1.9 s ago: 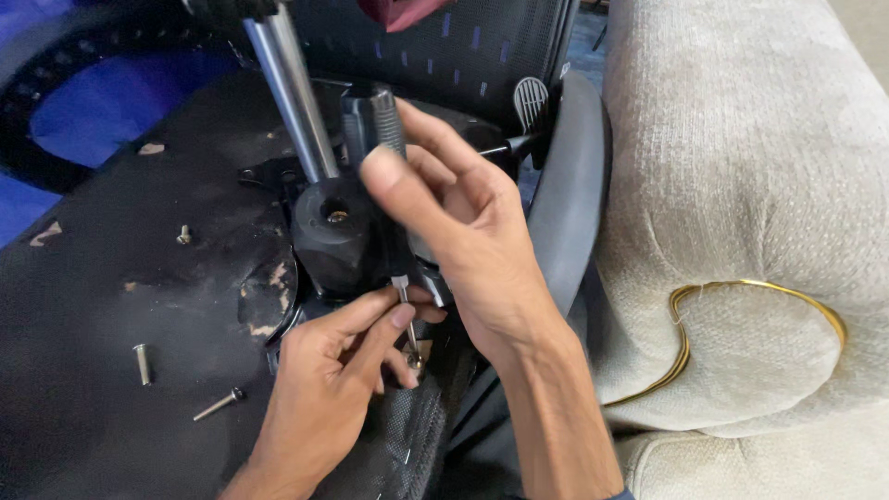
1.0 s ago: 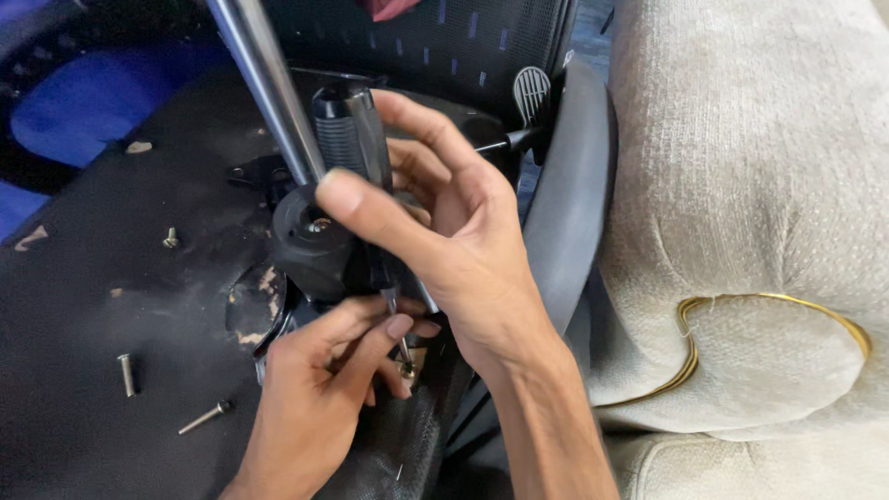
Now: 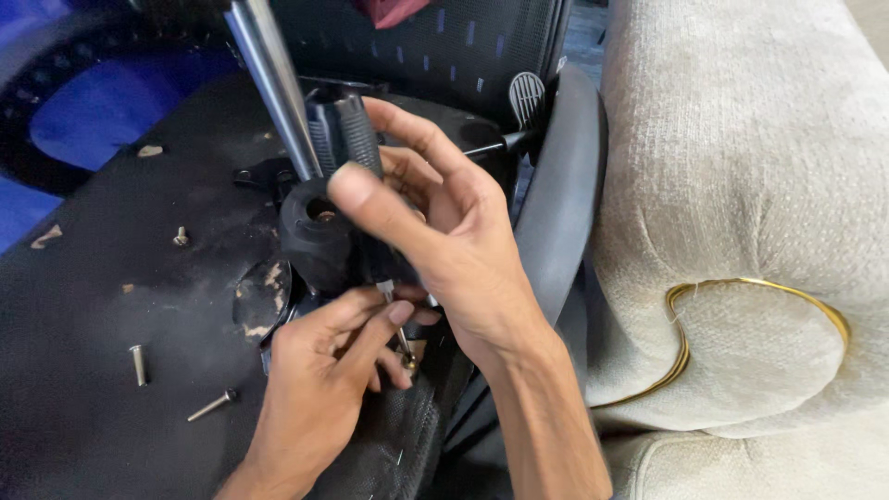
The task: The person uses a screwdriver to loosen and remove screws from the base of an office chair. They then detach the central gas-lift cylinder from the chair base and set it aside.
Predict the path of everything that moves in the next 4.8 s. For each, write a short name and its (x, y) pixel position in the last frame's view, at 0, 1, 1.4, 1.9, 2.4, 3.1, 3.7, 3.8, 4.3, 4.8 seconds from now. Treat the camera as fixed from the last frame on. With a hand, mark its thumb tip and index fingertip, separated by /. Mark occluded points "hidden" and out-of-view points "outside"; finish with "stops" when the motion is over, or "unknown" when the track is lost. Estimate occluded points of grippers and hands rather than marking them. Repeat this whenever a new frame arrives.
black-handled screwdriver: (367, 222) (370, 221) (367, 223) (368, 225) (369, 223) (384, 228) (369, 235) (369, 238) (370, 239) (398, 252)
small silver screw: (411, 361) (409, 363) (404, 362) (406, 365) (402, 362) (418, 380) (410, 388) (412, 389) (425, 388) (415, 393)
left hand: (397, 316)/(415, 295) (401, 321)/(415, 295) (400, 313)/(417, 300) (398, 310)/(414, 305) (372, 303)/(368, 282) (406, 287)/(383, 233) (389, 278)/(390, 218) (382, 283)/(367, 214) (405, 314)/(390, 267) (407, 322)/(386, 258)
right hand: (344, 185)/(354, 109) (373, 143)/(335, 123) (329, 181)/(352, 112) (316, 201)/(349, 118) (339, 201)/(360, 106) (327, 193)/(342, 119) (366, 162)/(348, 114) (346, 186)/(341, 93) (352, 199)/(344, 99) (329, 215)/(341, 138)

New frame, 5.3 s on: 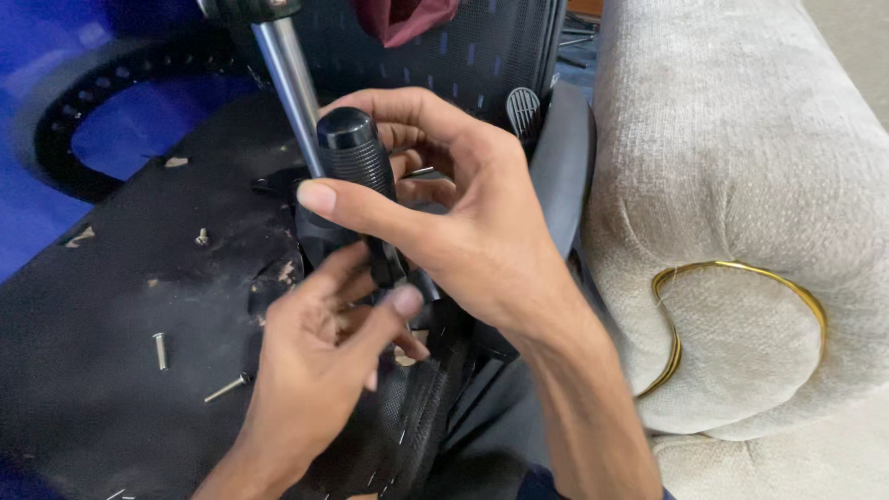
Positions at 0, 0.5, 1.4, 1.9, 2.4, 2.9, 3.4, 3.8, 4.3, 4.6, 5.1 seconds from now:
black-handled screwdriver: (374, 229) (374, 229) (356, 224) (363, 220) (373, 223) (370, 221) (378, 221) (378, 218) (379, 220) (382, 219) (375, 220)
left hand: (400, 306)/(394, 253) (380, 274)/(413, 290) (328, 262)/(403, 285) (337, 260)/(408, 293) (340, 265)/(408, 299) (357, 263)/(415, 290) (373, 268)/(425, 289) (359, 269)/(422, 285) (372, 274)/(422, 287) (358, 269)/(427, 307) (353, 269)/(426, 287)
right hand: (310, 196)/(325, 102) (303, 191)/(327, 112) (322, 170)/(330, 98) (326, 172)/(342, 104) (309, 182)/(342, 106) (316, 184)/(341, 99) (322, 188)/(352, 105) (329, 184)/(344, 87) (324, 184)/(347, 104) (343, 137)/(332, 126) (321, 152)/(337, 95)

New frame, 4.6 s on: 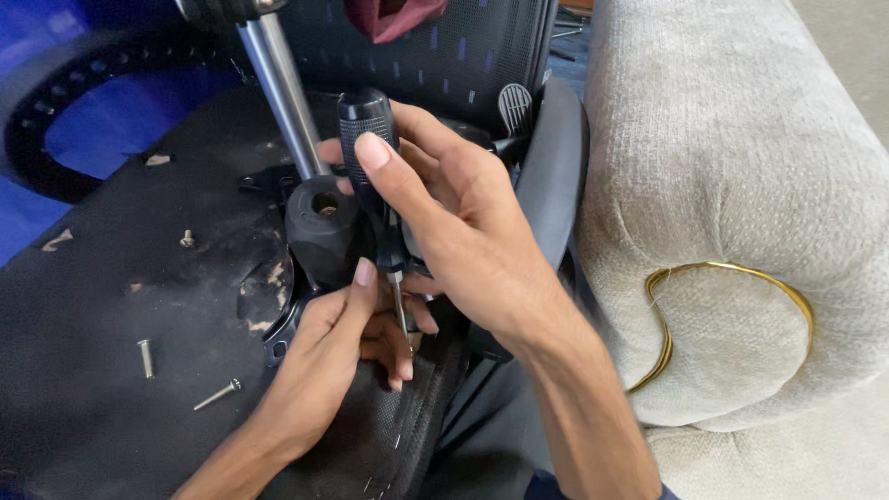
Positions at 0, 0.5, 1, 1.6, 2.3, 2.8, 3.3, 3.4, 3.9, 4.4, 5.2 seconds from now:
black-handled screwdriver: (385, 219) (377, 221) (385, 219) (394, 221) (387, 215) (390, 217) (382, 216) (383, 217) (376, 215) (408, 216) (395, 215)
left hand: (359, 269)/(428, 307) (354, 269)/(427, 287) (364, 274)/(429, 291) (384, 280)/(432, 285) (388, 279)/(440, 299) (406, 289)/(436, 293) (408, 292)/(436, 296) (405, 293)/(438, 289) (399, 294)/(421, 276) (412, 301)/(437, 283) (415, 303)/(424, 286)
right hand: (347, 137)/(334, 124) (325, 152)/(340, 92) (330, 165)/(354, 77) (352, 190)/(364, 146) (389, 146)/(355, 142) (368, 142)/(352, 125) (354, 177)/(336, 134) (370, 155)/(352, 129) (367, 164)/(364, 112) (363, 139)/(354, 98) (360, 186)/(375, 109)

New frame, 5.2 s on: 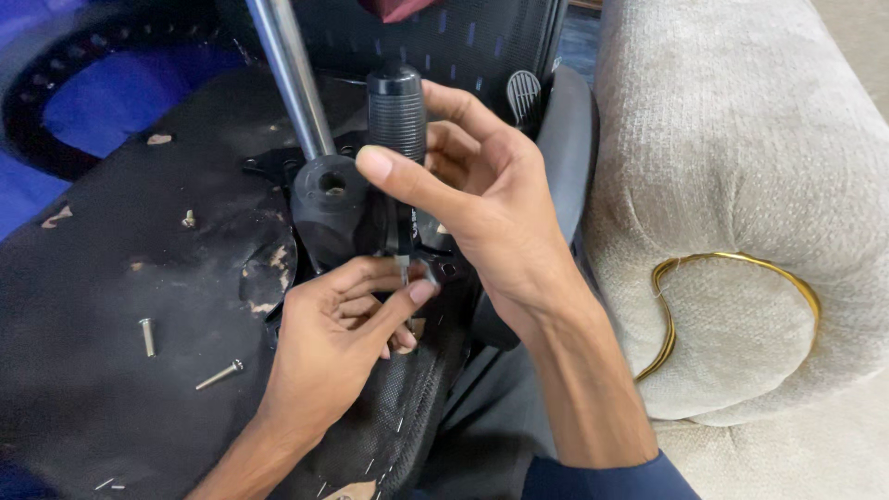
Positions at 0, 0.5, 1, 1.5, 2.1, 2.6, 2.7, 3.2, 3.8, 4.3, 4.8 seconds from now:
black-handled screwdriver: (401, 199) (382, 199) (391, 199) (392, 200) (394, 199) (397, 199) (399, 195) (451, 185) (452, 193) (447, 166) (446, 183)
black chair mechanism with gas-lift cylinder: (340, 203) (340, 203) (340, 203) (340, 203) (340, 203) (338, 205) (339, 201) (336, 201) (295, 178) (270, 177) (277, 174)
left hand: (419, 289)/(427, 272) (421, 290)/(425, 265) (415, 287)/(426, 273) (418, 289)/(431, 271) (350, 271)/(346, 254) (392, 253)/(323, 171) (394, 248)/(320, 174) (379, 236)/(317, 162) (312, 205)/(259, 132) (292, 203)/(231, 146) (319, 194)/(256, 167)
right hand: (371, 164)/(386, 88) (372, 166)/(386, 92) (376, 142)/(371, 88) (363, 155)/(367, 98) (357, 135)/(362, 90) (399, 98)/(360, 97) (389, 115)/(379, 85) (502, 81)/(456, 71) (501, 83)/(452, 80) (474, 90)/(461, 77) (482, 96)/(457, 102)

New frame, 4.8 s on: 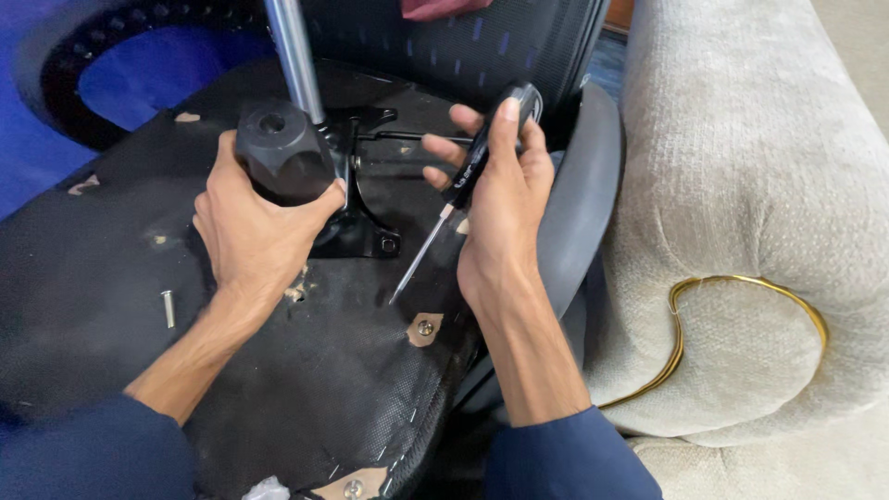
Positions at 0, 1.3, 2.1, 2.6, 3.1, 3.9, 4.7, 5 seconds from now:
black-handled screwdriver: (467, 183) (391, 155) (385, 192) (386, 187) (382, 184) (400, 184) (403, 191) (396, 203)
black chair mechanism with gas-lift cylinder: (299, 160) (275, 180) stops
left hand: (338, 183)/(279, 151) (340, 232)/(311, 191) (375, 212)/(359, 175) (362, 205)/(365, 158) (365, 210)/(353, 170) (378, 216)/(385, 169) (386, 223)/(387, 172) (387, 222)/(373, 184)
right hand: (511, 101)/(485, 105) (378, 146)/(430, 108) (366, 216)/(415, 144) (348, 209)/(409, 126) (355, 195)/(398, 118) (381, 198)/(414, 141) (397, 196)/(445, 152) (392, 216)/(427, 158)

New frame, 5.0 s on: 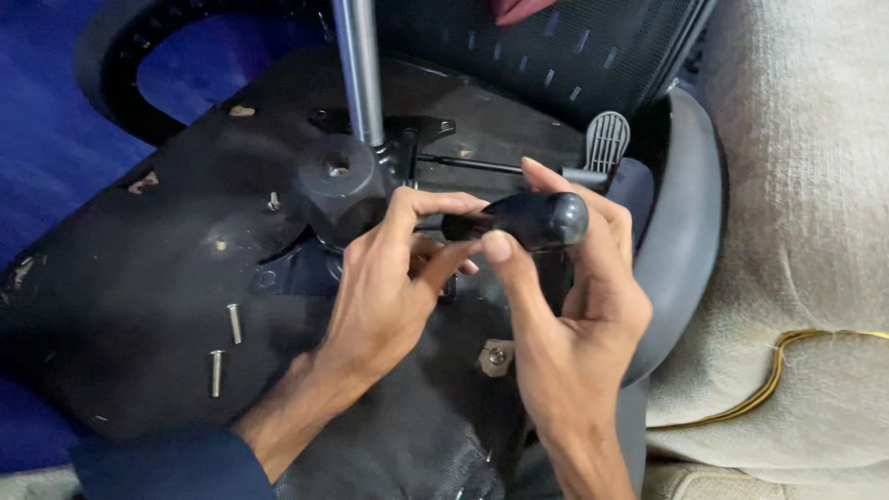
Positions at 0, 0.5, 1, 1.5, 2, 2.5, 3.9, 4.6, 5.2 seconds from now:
left hand: (478, 243)/(463, 199) (476, 250)/(455, 203) (483, 252)/(464, 201) (479, 247)/(467, 196) (482, 252)/(474, 189) (488, 259)/(473, 181) (491, 247)/(487, 176) (473, 230)/(485, 177) (478, 244)/(463, 201)
right hand: (494, 240)/(536, 175) (492, 248)/(543, 178) (489, 250)/(552, 165) (507, 240)/(580, 158) (506, 242)/(586, 155) (507, 244)/(570, 157) (523, 237)/(576, 161) (534, 239)/(564, 175) (509, 246)/(549, 173)

